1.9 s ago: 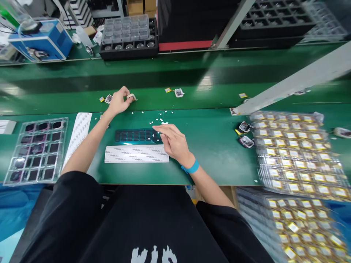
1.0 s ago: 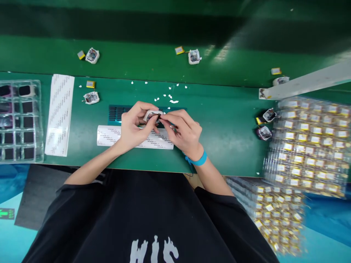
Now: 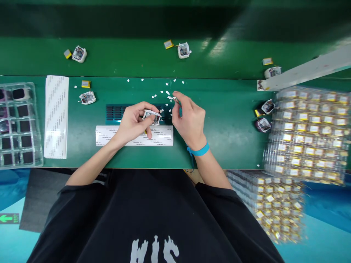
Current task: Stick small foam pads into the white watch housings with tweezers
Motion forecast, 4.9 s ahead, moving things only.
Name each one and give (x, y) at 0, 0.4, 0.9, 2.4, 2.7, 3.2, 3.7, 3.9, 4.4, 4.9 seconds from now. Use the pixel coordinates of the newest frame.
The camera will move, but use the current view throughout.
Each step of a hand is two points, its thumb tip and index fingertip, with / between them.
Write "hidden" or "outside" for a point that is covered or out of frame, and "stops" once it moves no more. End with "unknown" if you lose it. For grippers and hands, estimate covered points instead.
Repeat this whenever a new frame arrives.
white watch housing with yellow battery: (152, 117) (151, 116) (151, 117) (165, 129) (163, 128) (167, 127) (166, 126) (165, 127) (163, 118) (161, 120)
metal tweezers: (179, 108) (165, 123) (175, 113) (193, 124) (198, 124) (197, 122) (196, 121) (196, 122) (191, 118) (189, 119)
left hand: (161, 116)/(158, 114) (159, 116)/(155, 113) (159, 114)/(152, 115) (165, 128)/(162, 128) (166, 127)/(163, 127) (173, 136)/(175, 122) (174, 134)/(175, 121) (172, 128)/(173, 121) (160, 117)/(165, 116) (162, 128)/(167, 126)
right hand: (176, 106)/(167, 97) (168, 117)/(155, 115) (157, 112)/(155, 114) (187, 119)/(181, 126) (195, 119)/(187, 125) (192, 116)/(179, 122) (191, 116)/(179, 122) (196, 116)/(181, 120) (184, 117)/(176, 117) (184, 117)/(176, 116)

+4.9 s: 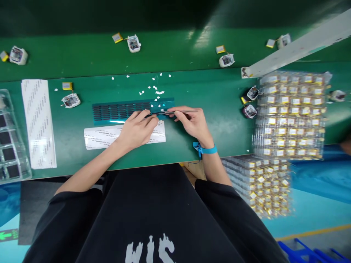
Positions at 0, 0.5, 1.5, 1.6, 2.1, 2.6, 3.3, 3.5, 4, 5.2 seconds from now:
white watch housing with yellow battery: (152, 117) (160, 128) (130, 101) (130, 101) (131, 99) (131, 100) (127, 98) (129, 98) (134, 101) (52, 48)
white watch housing with yellow battery: (134, 44) (134, 44) (134, 44) (134, 44) (134, 44) (134, 44) (134, 44) (134, 44) (134, 44) (98, 55)
metal tweezers: (179, 113) (187, 99) (157, 128) (157, 128) (155, 127) (155, 130) (163, 121) (164, 120) (164, 117) (170, 113)
left hand: (153, 124)/(158, 123) (155, 125)/(160, 127) (135, 99)/(133, 100) (135, 99)/(133, 100) (135, 98)/(133, 100) (135, 99)/(132, 100) (141, 100)/(136, 95) (143, 102)/(137, 95) (140, 106)/(140, 98) (99, 47)/(90, 47)
right hand: (174, 111)/(166, 111) (175, 97)/(170, 94) (150, 126)/(139, 123) (150, 126)/(139, 123) (150, 126)/(141, 124) (150, 125)/(139, 125) (157, 120)/(148, 110) (158, 120)/(148, 112) (159, 116)/(150, 108) (161, 110)/(152, 106)

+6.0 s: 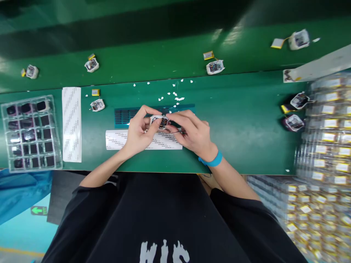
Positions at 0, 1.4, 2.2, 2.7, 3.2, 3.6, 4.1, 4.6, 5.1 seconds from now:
white watch housing with yellow battery: (159, 121) (165, 126) (161, 127) (159, 126) (157, 125) (159, 126) (156, 127) (157, 128) (159, 135)
metal tweezers: (175, 128) (175, 130) (180, 137) (184, 133) (179, 132) (176, 136) (172, 141) (177, 140) (177, 142)
left hand: (168, 119)/(160, 117) (168, 123)/(165, 120) (174, 126)/(169, 122) (173, 125)/(169, 122) (171, 124)/(163, 120) (168, 125)/(162, 121) (164, 125)/(159, 125) (166, 125)/(161, 124) (168, 131)/(164, 131)
right hand: (168, 125)/(165, 117) (175, 122)/(165, 122) (176, 122)/(166, 118) (177, 118)/(169, 116) (179, 120)/(167, 118) (179, 124)/(165, 122) (170, 129)/(160, 120) (173, 127)/(163, 123) (172, 130)/(161, 126)

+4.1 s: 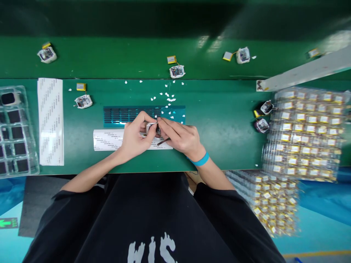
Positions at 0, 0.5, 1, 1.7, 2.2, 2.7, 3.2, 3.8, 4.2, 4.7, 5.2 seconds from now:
white watch housing with yellow battery: (153, 129) (154, 130) (158, 137) (154, 130) (154, 130) (160, 132) (162, 133) (162, 131) (164, 134) (162, 134) (160, 130)
metal tweezers: (164, 141) (169, 141) (169, 142) (166, 142) (177, 129) (213, 124) (193, 136) (197, 135) (199, 132) (195, 130) (204, 124)
left hand: (157, 126)/(152, 126) (159, 126)/(154, 125) (162, 132)/(157, 131) (159, 127)/(156, 126) (158, 126)/(154, 127) (165, 130)/(161, 129) (163, 132)/(164, 132) (164, 131)/(165, 129) (171, 142)/(172, 129) (172, 142)/(172, 127) (165, 129)/(167, 123)
right hand: (162, 129)/(153, 121) (166, 128)/(156, 124) (165, 130)/(154, 126) (164, 131)/(154, 125) (160, 123)/(154, 121) (219, 105)/(175, 121) (186, 132)/(179, 135) (192, 131)/(183, 133) (195, 127)/(180, 130) (188, 125)/(175, 131) (199, 118)/(180, 120)

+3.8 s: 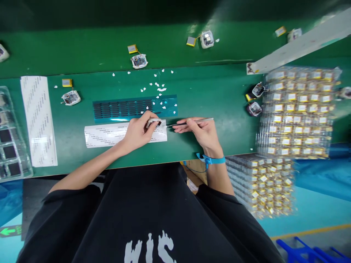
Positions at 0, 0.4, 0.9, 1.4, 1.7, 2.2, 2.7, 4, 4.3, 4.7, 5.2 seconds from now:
white watch housing with yellow battery: (155, 123) (155, 125) (153, 124) (151, 120) (139, 105) (150, 118) (150, 116) (130, 101) (131, 98) (125, 92) (105, 80)
white watch housing with yellow battery: (139, 61) (139, 61) (139, 61) (139, 61) (139, 61) (139, 61) (139, 61) (139, 61) (139, 61) (139, 61) (101, 63)
metal tweezers: (189, 123) (189, 118) (184, 116) (193, 109) (175, 101) (178, 112) (191, 92) (158, 128) (159, 123) (162, 118) (164, 117)
left hand: (156, 122)/(157, 121) (163, 132)/(164, 118) (163, 131)/(163, 117) (155, 119)/(158, 113) (139, 103)/(140, 101) (149, 118)/(156, 117) (145, 109)/(155, 109) (135, 101)/(124, 107) (136, 97)/(130, 100) (133, 92)/(121, 81) (115, 65)/(89, 59)
right hand: (184, 119)/(176, 123) (183, 112)/(171, 119) (177, 110)/(166, 120) (186, 102)/(170, 108) (166, 98)/(159, 105) (169, 113)/(163, 113) (178, 90)/(171, 83) (150, 123)/(138, 122) (149, 122)/(139, 116) (154, 115)/(147, 106) (156, 114)/(146, 107)

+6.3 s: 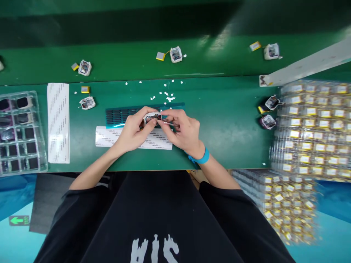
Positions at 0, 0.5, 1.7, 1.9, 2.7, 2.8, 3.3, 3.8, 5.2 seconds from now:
white watch housing with yellow battery: (153, 118) (151, 121) (148, 123) (149, 124) (150, 125) (150, 125) (148, 125) (151, 129) (162, 138)
metal tweezers: (169, 123) (164, 130) (170, 127) (173, 125) (165, 130) (166, 131) (161, 131) (178, 111) (192, 138)
left hand: (160, 120)/(159, 118) (153, 123)/(159, 121) (154, 121)/(157, 119) (157, 123)/(156, 123) (156, 125)/(154, 119) (154, 124)/(153, 119) (156, 123)/(149, 122) (159, 128)/(153, 122) (164, 134)/(163, 135)
right hand: (159, 122)/(160, 116) (163, 125)/(154, 124) (163, 122)/(156, 122) (164, 120)/(157, 119) (169, 119)/(155, 117) (170, 120)/(156, 118) (161, 123)/(148, 117) (155, 122)/(155, 125) (181, 134)/(177, 143)

